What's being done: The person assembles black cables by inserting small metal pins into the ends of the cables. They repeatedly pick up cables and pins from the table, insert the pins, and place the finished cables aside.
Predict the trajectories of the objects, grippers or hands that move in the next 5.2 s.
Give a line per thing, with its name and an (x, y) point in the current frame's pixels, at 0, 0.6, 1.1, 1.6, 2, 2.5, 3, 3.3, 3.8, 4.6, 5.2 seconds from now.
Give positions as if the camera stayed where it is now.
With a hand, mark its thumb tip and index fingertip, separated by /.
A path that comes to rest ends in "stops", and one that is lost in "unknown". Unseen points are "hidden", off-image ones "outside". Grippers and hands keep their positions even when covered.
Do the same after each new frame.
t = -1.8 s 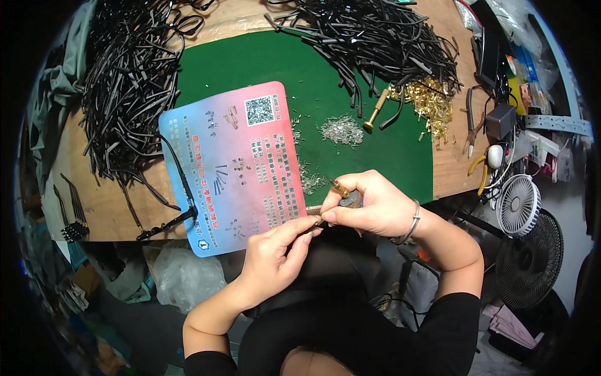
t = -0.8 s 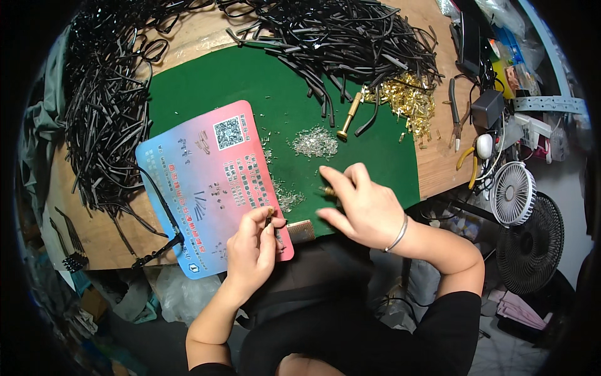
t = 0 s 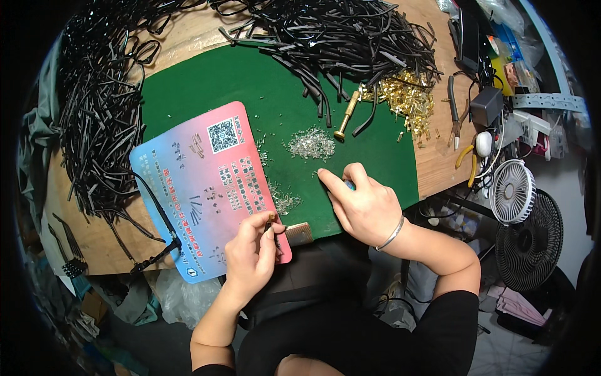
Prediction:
small screwdriver with brass tip: (348, 185) (290, 232) (303, 238) (291, 227) (310, 197) (318, 202) (410, 133) (412, 164) (323, 223) (319, 206) (343, 191)
black eyeglass temple arm: (275, 239) (267, 228) (270, 227) (271, 225) (284, 199) (265, 190) (245, 179) hidden hidden hidden hidden
black eyeglass temple arm: hidden hidden hidden hidden hidden (283, 50) (276, 57) (272, 258) (293, 246) (295, 239) (276, 223)
left hand: (267, 230)/(269, 213) (271, 225)/(268, 211) (271, 223)/(269, 207) (270, 222)/(270, 207) (273, 197)/(276, 181) (292, 58)/(282, 57) (296, 81)/(291, 84) (265, 218)/(268, 174) (294, 250)/(301, 234) (296, 238)/(305, 217) (271, 225)/(273, 204)
right hand: (338, 199)/(325, 174) (299, 240)/(285, 224) (294, 231)/(278, 224) (289, 233)/(279, 220) (317, 213)/(309, 188) (322, 208)/(316, 190) (398, 134)/(405, 132) (386, 169)/(392, 167) (296, 230)/(300, 221) (302, 223)/(307, 200) (335, 203)/(321, 178)

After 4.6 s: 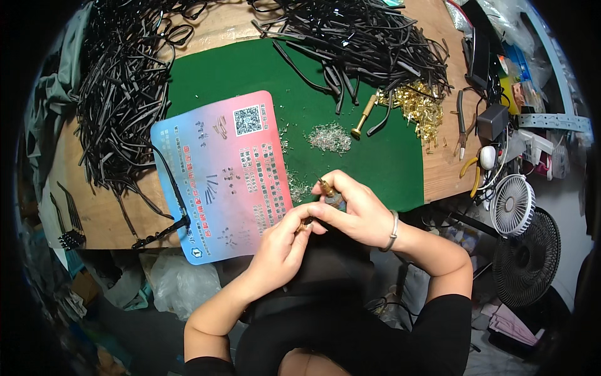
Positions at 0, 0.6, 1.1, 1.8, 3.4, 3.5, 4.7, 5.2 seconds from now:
small screwdriver with brass tip: (332, 196) (354, 186) (351, 187) (317, 232) (341, 132) (335, 110) (329, 32) (320, 235)
black eyeglass temple arm: hidden hidden hidden hidden (275, 237) (278, 238) (276, 248) (256, 235)
black eyeglass temple arm: (305, 226) (287, 210) (283, 229) (281, 215) (242, 268) (246, 269) (257, 217) (218, 197)
black eyeglass front frame: hidden hidden hidden hidden hidden hidden (295, 41) (293, 231)
left hand: (307, 225)/(317, 206) (283, 212)/(286, 192) (280, 212)/(284, 197) (280, 218)/(281, 194) (236, 227)/(259, 188) (246, 235)/(266, 187) (271, 190)/(269, 183) (260, 191)/(257, 186)
right hand: (315, 209)/(320, 191) (345, 198)/(334, 172) (347, 195)/(333, 171) (306, 223)/(290, 212) (332, 149)/(337, 135) (334, 121)/(340, 108) (345, 42)/(347, 38) (308, 245)/(315, 236)

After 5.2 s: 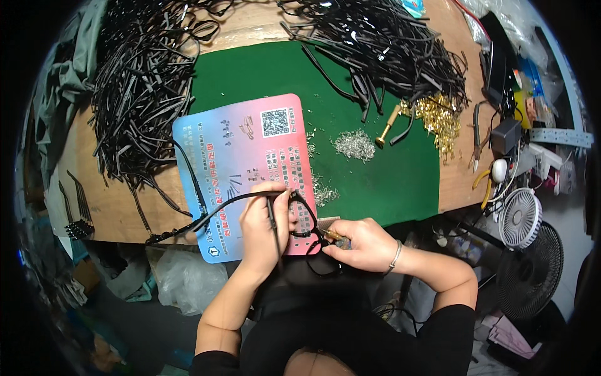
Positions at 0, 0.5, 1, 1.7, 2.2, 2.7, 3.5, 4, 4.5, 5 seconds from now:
small screwdriver with brass tip: (338, 240) (336, 209) (346, 213) (357, 196) hidden hidden (334, 197) (346, 193) (357, 190) (347, 192)
black eyeglass temple arm: (276, 237) (287, 238) (298, 228) (292, 224) (282, 237) (285, 239) (294, 233) (236, 243) (213, 260) (271, 304)
black eyeglass temple arm: (239, 197) (240, 221) (268, 234) (261, 234) (261, 180) (246, 181) (265, 211) (257, 155) stops
black eyeglass front frame: (313, 235) (307, 242) (308, 240) (303, 242) (294, 244) (291, 248) (300, 241) (289, 203) stops
left hand: (283, 194)/(280, 189) (284, 196)/(282, 192) (292, 202)/(292, 194) (289, 200)/(293, 192) (291, 194)/(292, 191) (292, 197)/(294, 191) (295, 193)/(296, 187) (264, 192)/(264, 181) (260, 242)/(258, 221) (297, 264)/(295, 257)
right hand: (326, 250)/(333, 240) (336, 221)/(329, 191) (341, 224)/(337, 193) (353, 207)/(338, 185) (341, 218)/(322, 197) (326, 218)/(310, 201) (327, 210)/(319, 191) (347, 200)/(338, 179) (350, 202)/(335, 182) (349, 202)/(328, 181)

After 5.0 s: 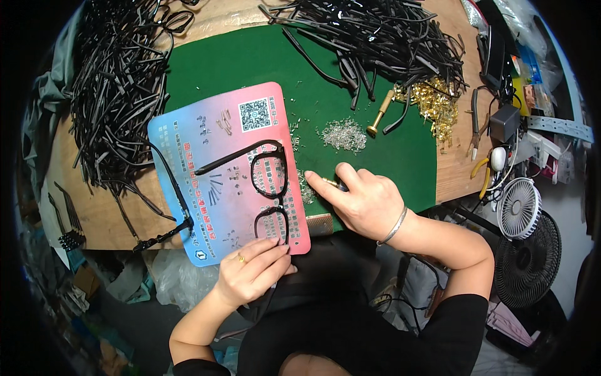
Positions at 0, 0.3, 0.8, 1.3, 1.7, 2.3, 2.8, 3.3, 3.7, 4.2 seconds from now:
small screwdriver with brass tip: (338, 185) (350, 191) (326, 224) (324, 224) (316, 223) (320, 213) (325, 204) (332, 203) (329, 203) (423, 150)
black eyeglass temple arm: (263, 306) (271, 297) (246, 280) (256, 281) (261, 280) (264, 278) hidden hidden hidden hidden
black eyeglass temple arm: (236, 154) (212, 131) (208, 111) (210, 116) (212, 114) (223, 106) (151, 303) (112, 221) hidden hidden
black eyeglass front frame: (275, 199) (271, 186) (271, 179) (273, 178) (275, 178) (278, 178) (223, 321) (137, 245) (147, 240) (147, 240)
left hand: (288, 264)/(285, 257) (295, 244)/(287, 238) (283, 236)/(278, 232) (284, 232)/(282, 232) (283, 231)/(282, 231) (290, 230)/(287, 231) (259, 301)/(223, 282) (197, 231)/(186, 212) (142, 199)/(141, 193) (213, 229)/(208, 207)
right hand: (340, 196)/(317, 175) (341, 207)/(321, 184) (325, 241)/(306, 228) (322, 240)/(299, 231) (319, 231)/(299, 219) (324, 230)/(307, 212) (328, 215)/(316, 193) (333, 214)/(322, 192) (330, 217)/(321, 194) (408, 147)/(414, 147)

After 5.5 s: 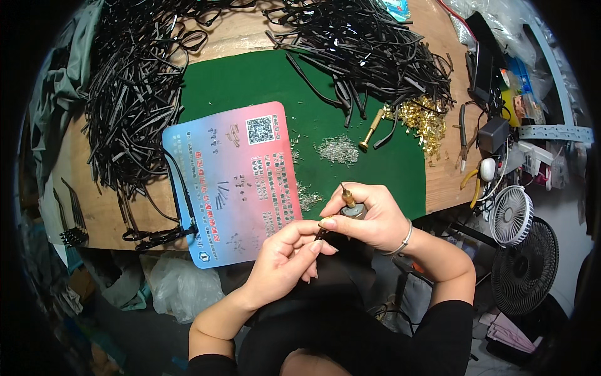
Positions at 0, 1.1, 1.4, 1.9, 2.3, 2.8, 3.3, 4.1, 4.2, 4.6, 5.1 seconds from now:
small screwdriver with brass tip: (351, 206) (349, 204) (356, 185) (359, 197) (356, 198) (311, 223) (309, 226) (307, 223) (308, 223) (347, 211) (334, 214)
black eyeglass temple arm: (319, 236) (297, 239) (295, 231) (295, 222) (281, 233) (287, 221) (294, 219) (289, 218) (290, 219) (308, 232) (311, 238)
left hand: (317, 243)/(326, 226) (295, 234)/(302, 219) (291, 222)/(295, 206) (291, 224)/(296, 207) (285, 220)/(288, 207) (291, 220)/(290, 206) (294, 219)/(294, 205) (289, 216)/(291, 201) (290, 216)/(291, 201) (307, 233)/(312, 219) (312, 237)/(315, 234)
right hand: (328, 223)/(325, 217) (333, 226)/(338, 186) (344, 210)/(353, 175) (350, 209)/(340, 185) (351, 208)/(338, 185) (318, 236)/(306, 218) (316, 236)/(307, 218) (309, 223)/(297, 220) (308, 225)/(298, 216) (337, 223)/(336, 205) (321, 232)/(324, 223)

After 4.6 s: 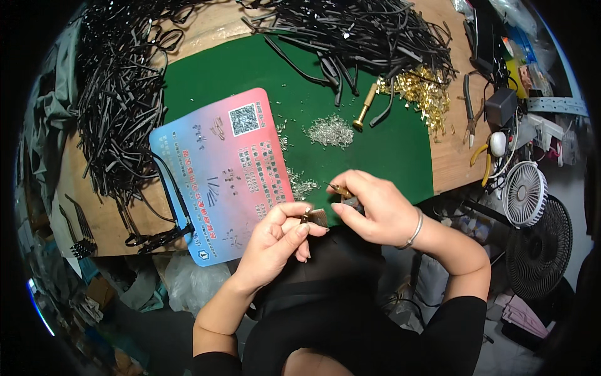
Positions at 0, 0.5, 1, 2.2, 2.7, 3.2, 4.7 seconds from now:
small screwdriver with brass tip: (346, 196) (331, 200) (350, 194) (427, 118) (349, 194) (336, 186) (368, 168)
black eyeglass temple arm: (292, 66) (292, 66) hidden (293, 218) (316, 222) (312, 218) (285, 217)
left hand: (302, 222)/(309, 206) (309, 226)/(313, 222) (278, 42)/(249, 36) (295, 212)/(304, 198) (311, 226)/(321, 217) (313, 221)/(323, 208) (282, 207)/(288, 190)
right hand: (335, 209)/(333, 190) (316, 221)/(321, 210) (339, 203)/(341, 187) (402, 125)/(411, 128) (325, 209)/(324, 203) (317, 203)/(318, 195) (359, 183)/(346, 157)

